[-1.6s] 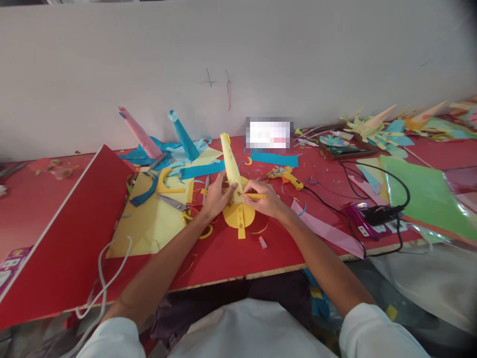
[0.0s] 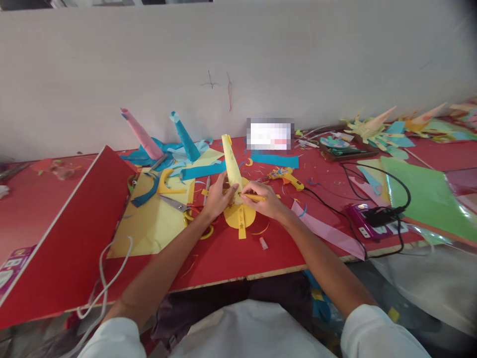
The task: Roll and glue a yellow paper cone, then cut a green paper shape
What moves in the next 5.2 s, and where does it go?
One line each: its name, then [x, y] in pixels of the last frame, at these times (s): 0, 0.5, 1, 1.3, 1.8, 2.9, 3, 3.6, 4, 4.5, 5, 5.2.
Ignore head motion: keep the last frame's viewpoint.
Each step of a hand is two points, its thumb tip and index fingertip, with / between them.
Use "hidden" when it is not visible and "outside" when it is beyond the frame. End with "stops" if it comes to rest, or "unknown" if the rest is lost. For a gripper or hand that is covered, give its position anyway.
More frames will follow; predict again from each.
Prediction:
yellow paper cone with petal base: [236, 184] [235, 184] [235, 185] [236, 185] [238, 185] [238, 184] [237, 184] [238, 183] [244, 176] [239, 177] [232, 176] [230, 176]
yellow pen: [255, 197] [256, 197] [269, 191] [273, 188] [271, 181] [255, 190] [256, 189] [255, 192] [262, 189] [258, 192] [255, 195] [253, 197]
right hand: [244, 196]/[245, 197] [246, 197]/[249, 199] [253, 186]/[258, 192] [257, 181]/[261, 189] [263, 176]/[254, 168] [242, 188]/[239, 176] [243, 186]/[240, 174] [243, 190]/[240, 174] [249, 183]/[250, 172] [246, 185]/[246, 168] [245, 189]/[240, 172] [242, 192]/[236, 176]

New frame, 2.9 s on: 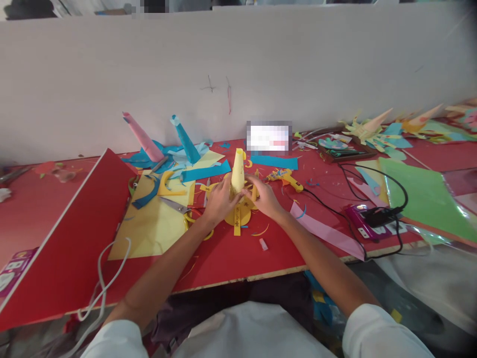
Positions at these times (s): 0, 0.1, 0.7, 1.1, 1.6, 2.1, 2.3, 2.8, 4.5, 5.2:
yellow paper cone with petal base: [238, 186] [237, 185] [238, 185] [244, 178] [239, 179] [232, 177] [230, 178] [229, 174] [231, 178] [216, 169]
yellow pen: [255, 191] [256, 190] [255, 194] [262, 190] [258, 193] [255, 197] [253, 198] [275, 184] [270, 190] [281, 190]
left hand: [242, 191]/[235, 174] [241, 190]/[234, 174] [242, 193]/[238, 176] [233, 189]/[234, 178] [235, 190]/[234, 173] [237, 186]/[234, 174] [236, 184]/[231, 171] [227, 178]/[226, 170] [230, 180]/[230, 175] [217, 171]/[214, 161]
right hand: [242, 190]/[239, 178] [243, 188]/[240, 176] [243, 191]/[240, 176] [249, 185]/[250, 174] [246, 187]/[246, 170] [245, 190]/[240, 174] [243, 193]/[237, 177] [265, 178]/[264, 165] [262, 181]/[258, 164] [271, 182]/[269, 170]

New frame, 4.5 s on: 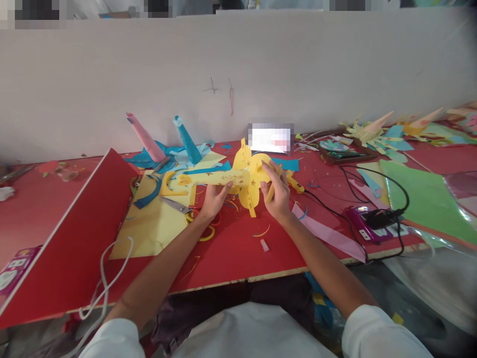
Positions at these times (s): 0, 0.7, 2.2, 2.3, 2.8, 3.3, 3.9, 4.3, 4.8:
yellow paper cone with petal base: [233, 179] [219, 169] [168, 150] stops
yellow pen: [271, 191] [283, 191] [258, 194] [255, 197] [207, 231] [223, 219] [250, 194] [258, 194] [260, 193]
yellow-handled scissors: [188, 213] [188, 213] [188, 213] [188, 213] [188, 213] [206, 206] stops
red-handled scissors: [211, 214] [211, 214] [211, 214] [211, 214] [217, 207] [221, 202] [225, 204] stops
pale yellow paper sheet: [154, 221] [154, 221] [154, 221] [154, 221] [148, 210] [155, 199] [165, 190] [171, 177] [197, 173]
left hand: [232, 181]/[232, 176] [219, 171]/[216, 162] [165, 188]/[163, 187] [172, 208]/[168, 206] [182, 237]/[181, 217] [161, 217]/[155, 208] [163, 222]/[162, 224] [150, 201]/[135, 215] [183, 215]/[180, 223]
right hand: [263, 182]/[260, 165] [273, 183]/[271, 171] [249, 190]/[243, 190] [245, 194]/[240, 194] [203, 239]/[199, 230] [218, 228]/[217, 221] [248, 196]/[241, 193] [267, 191]/[251, 183] [213, 206]/[208, 205]

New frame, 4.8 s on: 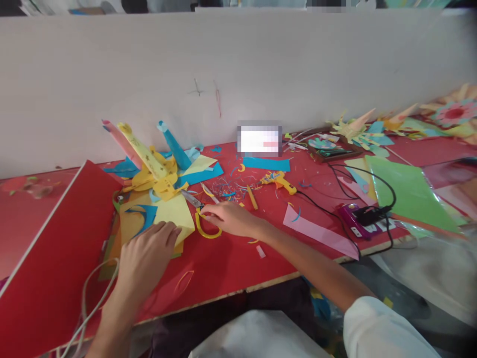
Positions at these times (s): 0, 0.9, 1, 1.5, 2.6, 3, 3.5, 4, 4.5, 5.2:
pale yellow paper sheet: [168, 216] [176, 200] [188, 187] [246, 164] [223, 193] [228, 208] [233, 204] [236, 210] [232, 218] [230, 212]
pale yellow paper sheet: hidden [169, 260] [159, 248] [145, 227] [136, 231] stops
left hand: [173, 229]/[170, 238] [229, 254]/[236, 256] [229, 247]/[232, 246] [194, 243]/[189, 251] [199, 161]/[193, 144] [196, 174]/[203, 170] [194, 176]/[202, 177] [207, 183]/[208, 183] [193, 173]/[192, 175] [212, 160]/[204, 167]
right hand: [205, 217]/[200, 215] [217, 176]/[225, 189] [233, 164]/[232, 173] [275, 155]/[267, 158] [245, 178]/[242, 176] [245, 184]/[243, 182] [246, 180]/[242, 178] [243, 181]/[255, 189] [240, 185]/[241, 191] [238, 187]/[235, 176]

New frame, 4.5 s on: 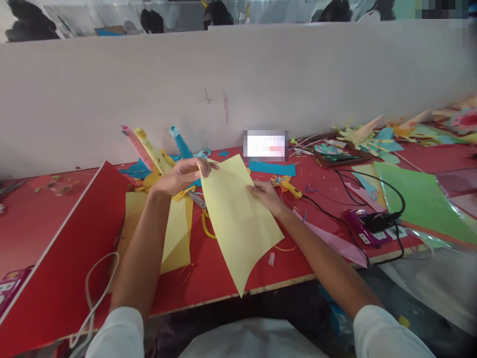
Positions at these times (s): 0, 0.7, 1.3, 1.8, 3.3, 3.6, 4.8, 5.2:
pale yellow paper sheet: [238, 217] [236, 213] [244, 227] [243, 229] [242, 217] [242, 216] [240, 221] [230, 236]
yellow hot glue gun: [288, 186] [288, 186] [288, 186] [288, 186] [287, 186] [297, 175] [292, 187] [292, 187]
left hand: [203, 174]/[201, 176] [220, 163]/[212, 169] [227, 169]/[220, 174] [224, 175]/[217, 179] [221, 168]/[219, 163] [220, 167]/[218, 162] [226, 167]/[220, 158] [232, 174]/[225, 163]
right hand: [246, 187]/[247, 193] [245, 189]/[241, 179] [249, 198]/[233, 186] [250, 200]/[230, 189] [292, 191]/[294, 193] [301, 179]/[303, 181] [240, 187]/[225, 183] [233, 199]/[223, 193]

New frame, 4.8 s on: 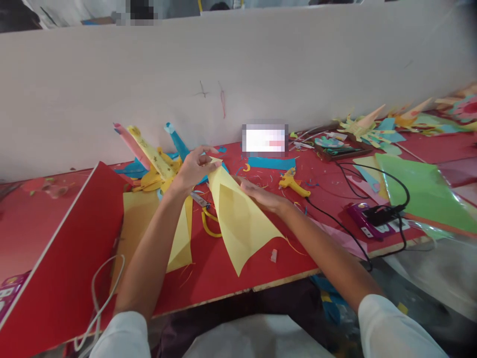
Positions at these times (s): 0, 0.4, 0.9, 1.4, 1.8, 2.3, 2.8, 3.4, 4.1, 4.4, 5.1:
pale yellow paper sheet: [240, 219] [231, 234] [236, 244] [244, 236] [240, 229] [253, 213] [252, 228] [249, 212] [249, 216] [250, 214] [252, 205]
left hand: [224, 164]/[217, 155] [230, 170]/[222, 160] [244, 180]/[239, 170] [236, 175]/[235, 167] [234, 172]/[233, 163] [239, 157]/[239, 142] [247, 160]/[247, 147] [239, 160]/[233, 149] [244, 160]/[233, 150] [227, 139]/[223, 140] [246, 152]/[251, 155]
right hand: [238, 184]/[223, 180] [232, 196]/[222, 191] [239, 183]/[245, 190] [245, 181]/[251, 187] [246, 179]/[252, 185] [250, 164]/[253, 168] unknown

